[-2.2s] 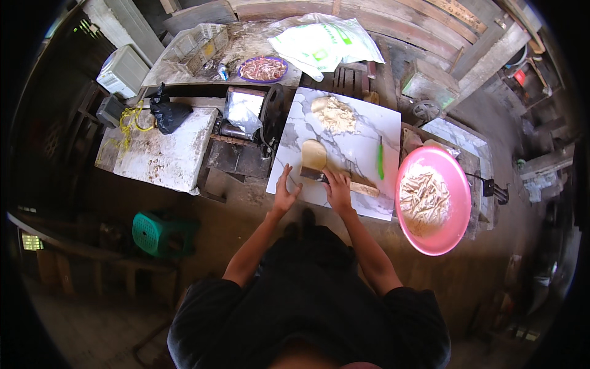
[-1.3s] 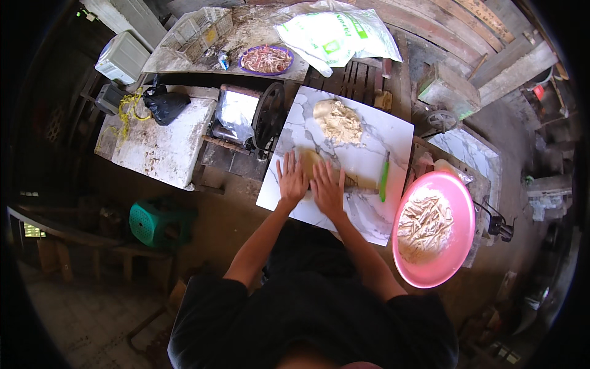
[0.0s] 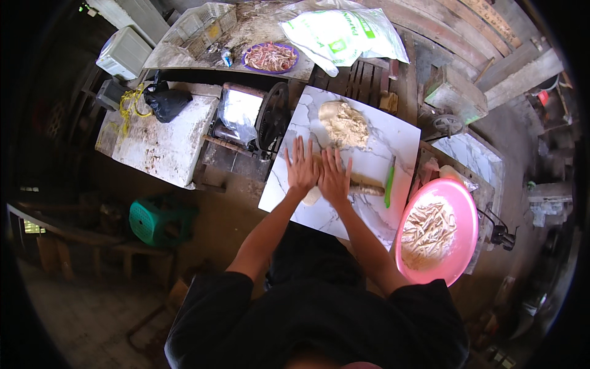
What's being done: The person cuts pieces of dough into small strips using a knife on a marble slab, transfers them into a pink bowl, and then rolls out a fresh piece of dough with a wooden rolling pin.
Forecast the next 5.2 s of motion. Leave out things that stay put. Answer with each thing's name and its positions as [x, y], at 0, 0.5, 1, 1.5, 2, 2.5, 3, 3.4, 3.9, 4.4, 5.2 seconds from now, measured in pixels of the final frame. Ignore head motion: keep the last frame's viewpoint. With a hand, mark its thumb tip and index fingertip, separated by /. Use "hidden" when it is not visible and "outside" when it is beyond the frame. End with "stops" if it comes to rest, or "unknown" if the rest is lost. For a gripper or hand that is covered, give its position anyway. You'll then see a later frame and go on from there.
wooden rolling pin: [342, 185] [343, 190] [340, 194] [338, 196] [338, 196] [337, 200] [340, 186] [328, 209] [318, 229] stops
left hand: [314, 166]/[308, 143] [313, 167]/[306, 148] [311, 168]/[305, 150] [307, 167]/[300, 151] [306, 166]/[298, 149] [306, 170]/[298, 154] [316, 143]/[309, 129] [308, 179]/[306, 162] [324, 194]/[338, 183] [328, 197]/[345, 194] [336, 195]/[352, 187]
right hand: [321, 173]/[325, 156] [320, 178]/[323, 162] [317, 179]/[321, 164] [315, 180]/[319, 164] [314, 178]/[320, 160] [313, 182]/[319, 164] [322, 154]/[331, 136] [308, 202]/[315, 189] [308, 214]/[323, 211] [322, 208]/[339, 212] [330, 205]/[349, 207]

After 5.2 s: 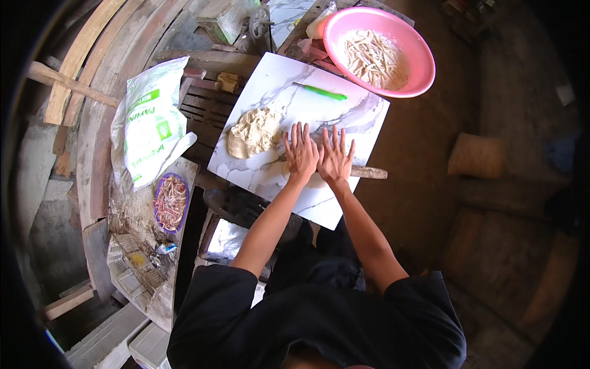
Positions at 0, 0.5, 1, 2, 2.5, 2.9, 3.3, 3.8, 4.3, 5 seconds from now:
wooden rolling pin: [341, 170] [342, 167] [342, 161] [337, 168] [339, 158] [340, 157] [314, 145] [287, 130] [282, 155] [284, 161]
left hand: [312, 148]/[306, 131] [314, 142]/[307, 125] [315, 134]/[308, 120] [308, 155]/[305, 142] [315, 149]/[305, 135] [304, 144]/[296, 136] [310, 173]/[297, 175] [314, 151]/[306, 161] [303, 189]/[304, 192] [306, 196]/[302, 210]
right hand: [322, 155]/[326, 136] [324, 150]/[328, 132] [325, 143]/[328, 125] [315, 163]/[322, 145] [332, 166]/[334, 151] [329, 155]/[329, 148] [304, 147]/[305, 142] [279, 144]/[282, 136] [282, 170]/[274, 173] [285, 182]/[270, 193]

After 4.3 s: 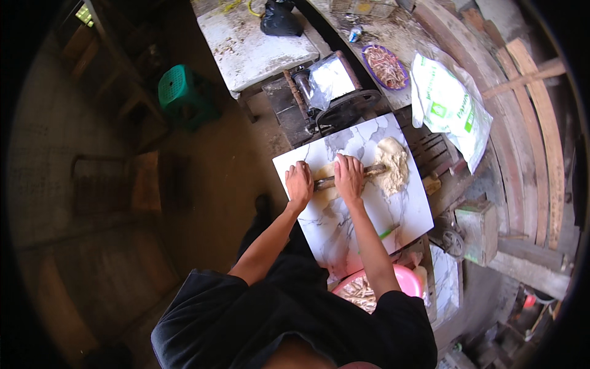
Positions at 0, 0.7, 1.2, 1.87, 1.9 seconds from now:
wooden rolling pin: [347, 178] [342, 176] [344, 177] [341, 164] [341, 164]
left hand: [308, 171]/[304, 169] [301, 169]/[293, 156] [306, 171]/[298, 157] [303, 153]/[291, 142] [303, 154]/[291, 142]
right hand: [336, 167]/[339, 160] [325, 162]/[327, 144] [325, 163]/[330, 143] [319, 143]/[325, 125] [319, 145]/[325, 128]

